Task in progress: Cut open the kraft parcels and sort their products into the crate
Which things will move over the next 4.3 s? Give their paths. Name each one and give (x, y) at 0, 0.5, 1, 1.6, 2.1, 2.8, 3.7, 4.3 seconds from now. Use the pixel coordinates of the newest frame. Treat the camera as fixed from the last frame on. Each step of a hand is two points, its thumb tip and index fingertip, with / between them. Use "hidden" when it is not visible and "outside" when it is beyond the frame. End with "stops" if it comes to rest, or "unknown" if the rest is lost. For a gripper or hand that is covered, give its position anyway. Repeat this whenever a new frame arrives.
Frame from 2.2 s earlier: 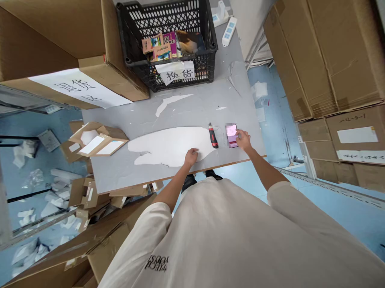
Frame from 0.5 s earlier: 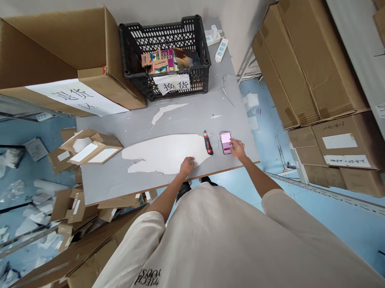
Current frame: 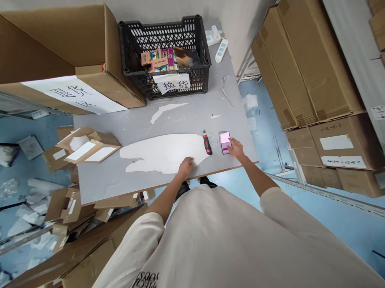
left hand: (191, 164)/(193, 159) (190, 165)/(193, 160) (190, 165)/(193, 161) (190, 165)/(194, 161) (191, 165)/(194, 161) (191, 165)/(194, 161) (145, 169)/(142, 160) (92, 171)/(81, 160)
right hand: (228, 146)/(228, 139) (227, 143)/(229, 135) (230, 144)/(230, 137) (229, 145)/(229, 137) (226, 144)/(228, 136) (228, 145)/(231, 137) (173, 149)/(170, 143) (100, 154)/(98, 142)

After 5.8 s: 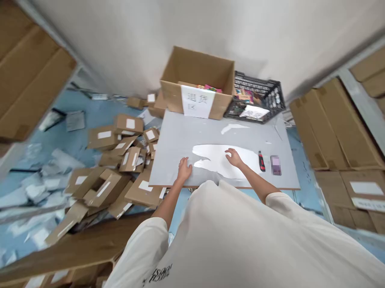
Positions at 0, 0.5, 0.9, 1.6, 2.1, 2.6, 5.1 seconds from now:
left hand: (190, 165)/(189, 157) (217, 162)/(218, 156) (231, 170)/(228, 164) (236, 175)/(231, 171) (238, 179)/(233, 175) (238, 180)/(234, 175) unknown
right hand: (227, 156)/(224, 152) (257, 169)/(255, 166) (275, 169)/(272, 164) (275, 162)/(274, 163) (272, 161)/(274, 163) (275, 162)/(274, 163) unknown

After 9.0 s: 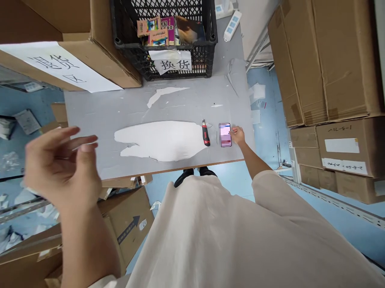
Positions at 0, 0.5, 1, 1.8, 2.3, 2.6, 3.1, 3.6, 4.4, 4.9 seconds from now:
taped kraft parcel with white labels: hidden hidden hidden hidden (50, 250) (50, 250) (50, 250) (50, 250) (50, 250) (60, 245)
left hand: (96, 147)/(76, 130) (127, 139)/(118, 130) (162, 140)/(157, 131) (172, 144)/(165, 135) (156, 153)/(148, 142) (127, 167)/(119, 156) (88, 195)/(78, 188) (70, 253)/(58, 253) (65, 286)/(59, 285) (86, 262)/(80, 262)
right hand: (230, 132)/(231, 130) (231, 131)/(232, 130) (235, 132)/(234, 130) (204, 141)/(205, 131) (187, 139)/(186, 128) (157, 147)/(156, 135) (106, 166)/(101, 156) (60, 224)/(54, 219) (58, 258)/(52, 256) (75, 238)/(62, 239)

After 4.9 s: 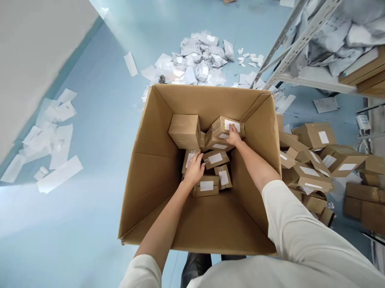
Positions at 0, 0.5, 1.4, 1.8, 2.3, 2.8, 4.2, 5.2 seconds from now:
taped kraft parcel with white labels: (226, 128) (226, 132) (222, 138) (216, 153) outside outside outside outside
left hand: (203, 164)/(204, 154) (206, 162)/(207, 153) (206, 164)/(207, 155) (210, 167)/(203, 141) (362, 258)/(384, 197) outside (328, 270)/(330, 244) (188, 158)/(188, 148)
right hand: (223, 138)/(228, 125) (222, 142)/(231, 126) (218, 145)/(228, 129) (213, 168)/(225, 132) (362, 261)/outside outside outside/(371, 265) (203, 152)/(201, 140)

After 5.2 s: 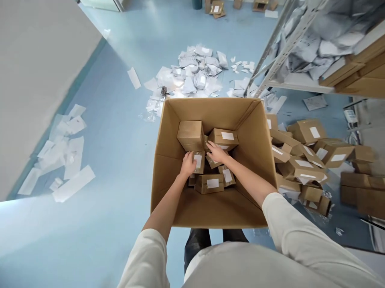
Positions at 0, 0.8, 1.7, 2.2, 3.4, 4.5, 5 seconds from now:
long plain kraft parcel: (191, 135) (202, 142) (267, 131) outside outside outside hidden
left hand: (195, 159)/(194, 151) (199, 152)/(191, 145) (251, 143)/(241, 123) outside outside (198, 162)/(199, 157) unknown
right hand: (207, 153)/(205, 143) (210, 153)/(211, 148) (295, 155)/(309, 138) outside outside (224, 168)/(221, 164) (202, 170)/(201, 167)

